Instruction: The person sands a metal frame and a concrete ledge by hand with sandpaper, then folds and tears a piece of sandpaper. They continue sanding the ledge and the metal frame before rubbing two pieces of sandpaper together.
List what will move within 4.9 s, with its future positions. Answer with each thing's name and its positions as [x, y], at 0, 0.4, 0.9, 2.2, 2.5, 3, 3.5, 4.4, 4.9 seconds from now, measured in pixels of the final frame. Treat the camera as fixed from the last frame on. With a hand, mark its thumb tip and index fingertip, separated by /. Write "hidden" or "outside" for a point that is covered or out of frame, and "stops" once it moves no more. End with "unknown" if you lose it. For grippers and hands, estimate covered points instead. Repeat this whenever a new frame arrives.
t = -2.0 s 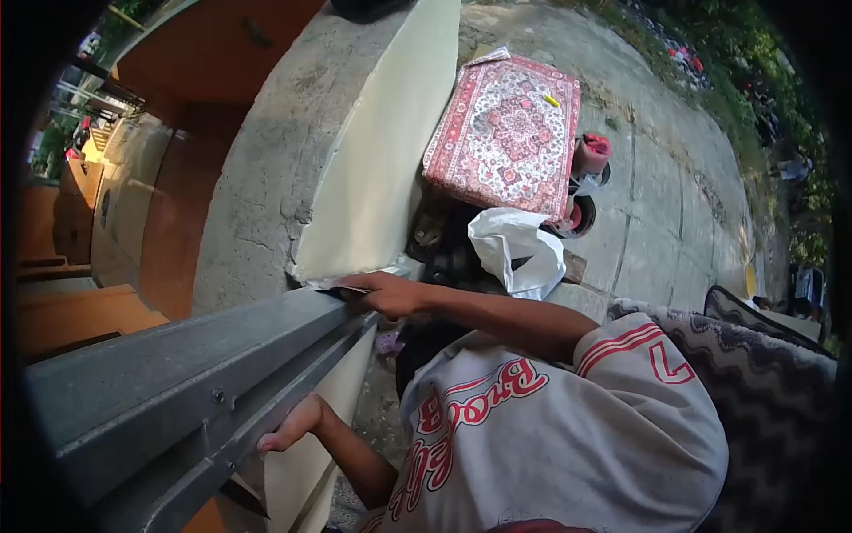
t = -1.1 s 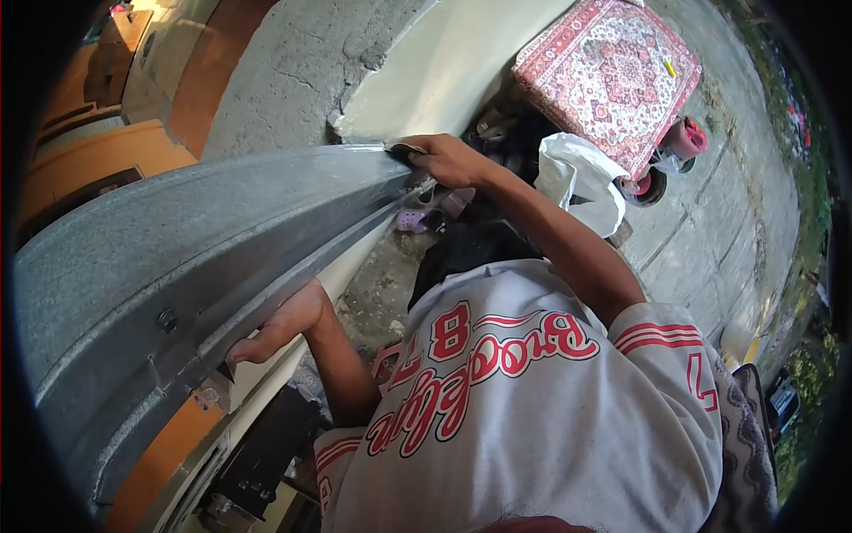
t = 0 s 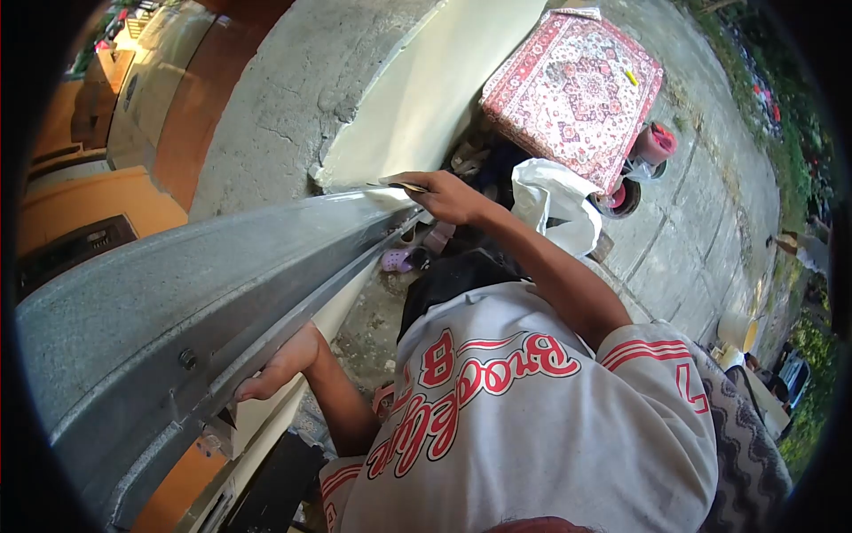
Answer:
folded piece of sandpaper: [406, 188] [387, 210] [395, 230] [390, 241] [399, 233] [377, 263] [370, 260] [477, 335] [510, 364]
left hand: [230, 394]/[176, 363] [249, 361]/[212, 312] [254, 367]/[195, 293] [301, 372]/[202, 277] [209, 363]/[234, 264] [213, 380]/[242, 283] [207, 337]/[231, 244] [203, 397]/[201, 291] [202, 341]/[202, 263]
right hand: [410, 197]/[387, 184] [392, 226]/[368, 208] [394, 242]/[378, 214] [377, 249]/[369, 218] [384, 241]/[379, 221] [367, 273]/[359, 238] [350, 278]/[358, 230] [481, 344]/[486, 324] [513, 372]/[521, 356]

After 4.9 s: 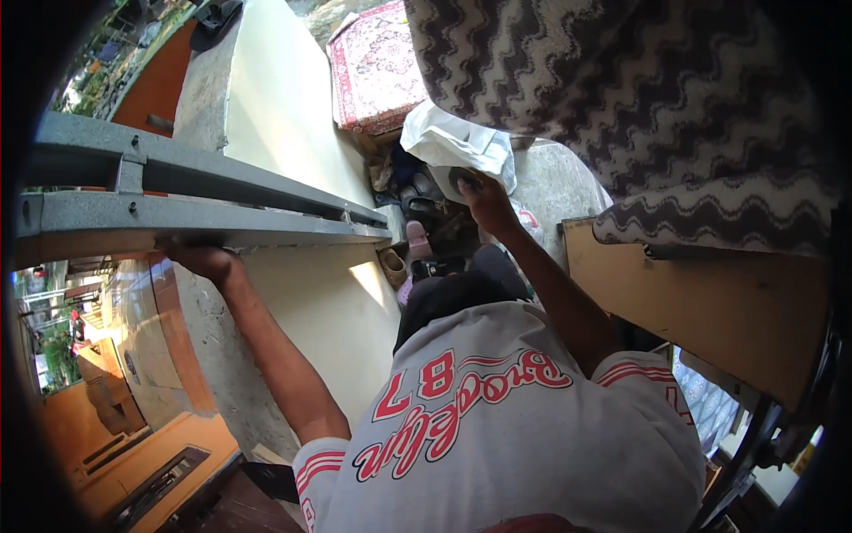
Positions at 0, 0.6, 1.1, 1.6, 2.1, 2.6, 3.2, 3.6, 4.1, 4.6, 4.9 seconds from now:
folded piece of sandpaper: [455, 183] [512, 292] [565, 380] [574, 416] [574, 422] [550, 419] [508, 459] [411, 518] [405, 520] outside outside
left hand: [162, 235]/[164, 213] [157, 243]/[168, 199] [161, 241]/[173, 190] unknown
right hand: [460, 181]/[460, 173] [518, 294]/[514, 282] [564, 382]/[567, 371] [572, 419]/[577, 409] [571, 425]/[575, 413] [552, 423]/[553, 409] [503, 464]/[503, 453] [411, 522]/[405, 513] [406, 524]/[399, 514] outside outside

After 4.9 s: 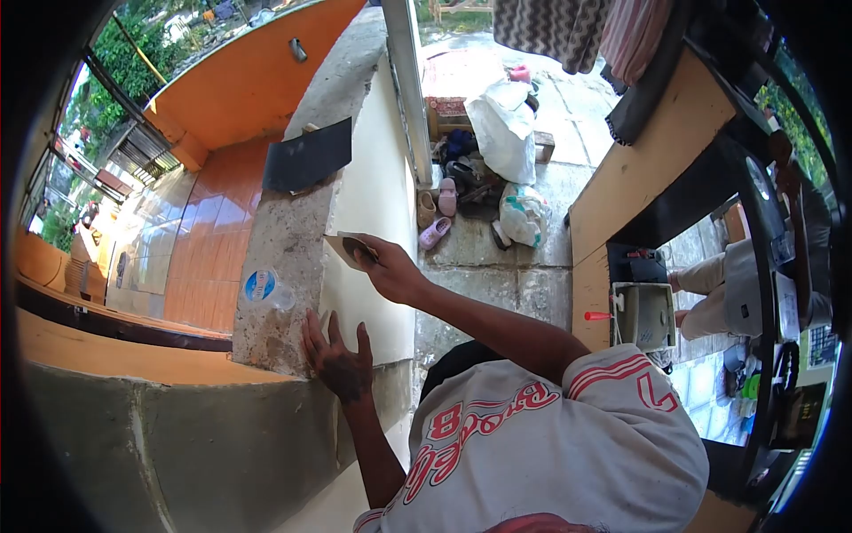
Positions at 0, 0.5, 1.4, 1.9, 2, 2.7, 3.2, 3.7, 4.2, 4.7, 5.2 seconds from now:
folded piece of sandpaper: [351, 251] [366, 260] [358, 286] [360, 287] [361, 289] [361, 296] [368, 291] [364, 292] [332, 243] [308, 246] [308, 246]
right hand: [355, 252]/[348, 239] [373, 262]/[366, 249] [364, 286]/[356, 272] [366, 290]/[360, 277] [366, 291]/[359, 276] [363, 297]/[357, 286] [372, 294]/[366, 282] [371, 294]/[364, 283] [303, 273]/[279, 256] [300, 277]/[275, 258] [306, 281]/[285, 262]

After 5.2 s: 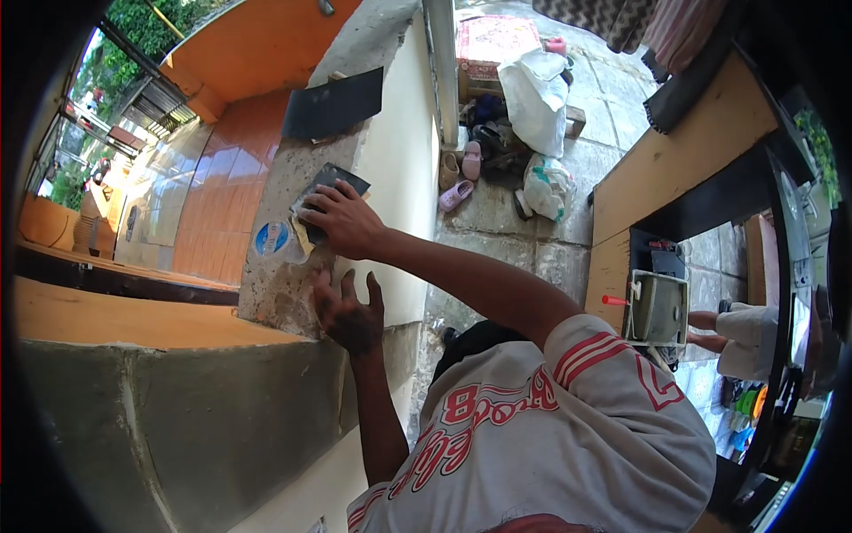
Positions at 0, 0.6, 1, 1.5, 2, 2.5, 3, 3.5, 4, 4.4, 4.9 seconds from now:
folded piece of sandpaper: [328, 197] [343, 189] [364, 214] [358, 214] [351, 205] [351, 214] [358, 232] [405, 199] [420, 96] [426, 111] [467, 118]
left hand: [370, 274]/[349, 274] [369, 275]/[351, 275] [361, 278]/[338, 268] [359, 278]/[334, 267] [363, 278]/[336, 271] [362, 280]/[336, 271] [366, 280]/[339, 272] [370, 274]/[346, 266] [398, 174]/[380, 155] [428, 69]/[413, 52] [418, 27]/[393, 14]
right hand: [322, 235]/[301, 213] [338, 221]/[318, 197] [370, 239]/[365, 200] [353, 242]/[351, 203] [352, 237]/[338, 195] [354, 245]/[331, 207] [363, 256]/[346, 223] [405, 207]/[405, 187] [419, 102]/[420, 91] [427, 116]/[425, 106] [477, 110]/[472, 112]

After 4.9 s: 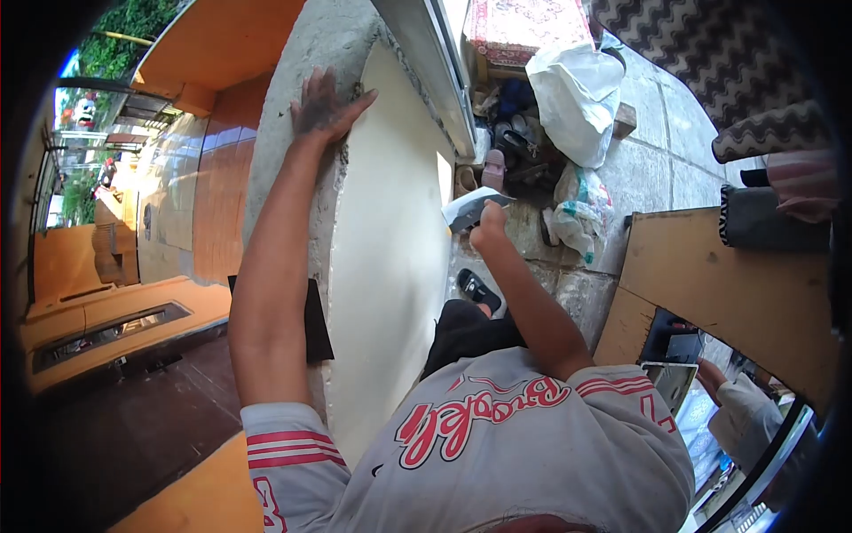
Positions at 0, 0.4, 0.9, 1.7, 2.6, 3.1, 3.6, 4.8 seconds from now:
folded piece of sandpaper: [473, 209] [463, 144] [452, 115] [451, 116] [454, 119] [450, 114] [448, 143] [479, 154]
left hand: [374, 94]/[331, 64] [377, 75]/[337, 41] [375, 76]/[338, 43] unknown
right hand: [488, 198]/[481, 194] [477, 137]/[470, 129] [461, 100]/[454, 93] [465, 108]/[463, 101] [469, 114]/[466, 109] [465, 108]/[460, 104] [454, 129]/[451, 130] [480, 151]/[479, 152]

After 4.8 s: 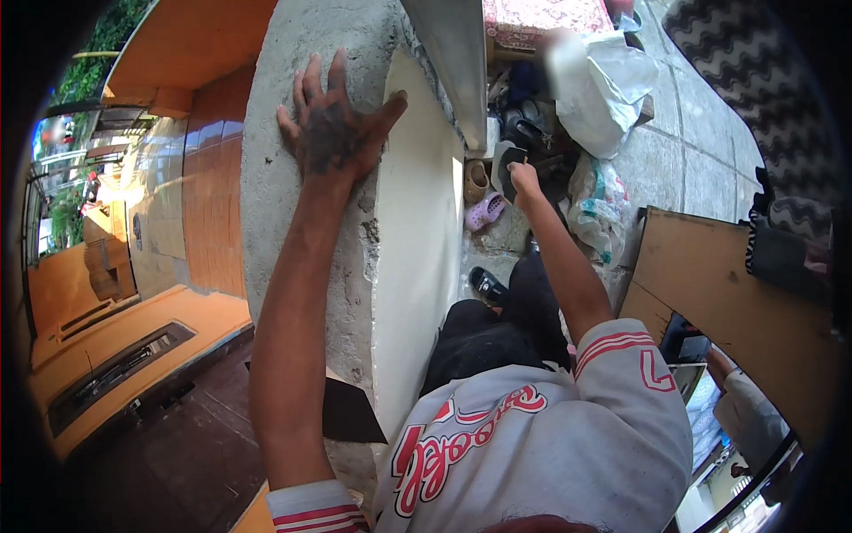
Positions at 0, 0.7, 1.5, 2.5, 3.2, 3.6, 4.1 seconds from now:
folded piece of sandpaper: [506, 167] [573, 116] [476, 40] stops
left hand: [402, 100]/[338, 49] [413, 74]/[360, 22] [324, 102]/[306, 96] [338, 113]/[329, 101] [360, 83]/[352, 60] [362, 79]/[351, 74] [370, 66]/[365, 67]
right hand: [507, 164]/[505, 164] [577, 113]/[572, 114] [491, 44]/[468, 39] [493, 48]/[473, 50] [496, 46]/[476, 49] [490, 43]/[469, 50] [490, 38]/[481, 49]

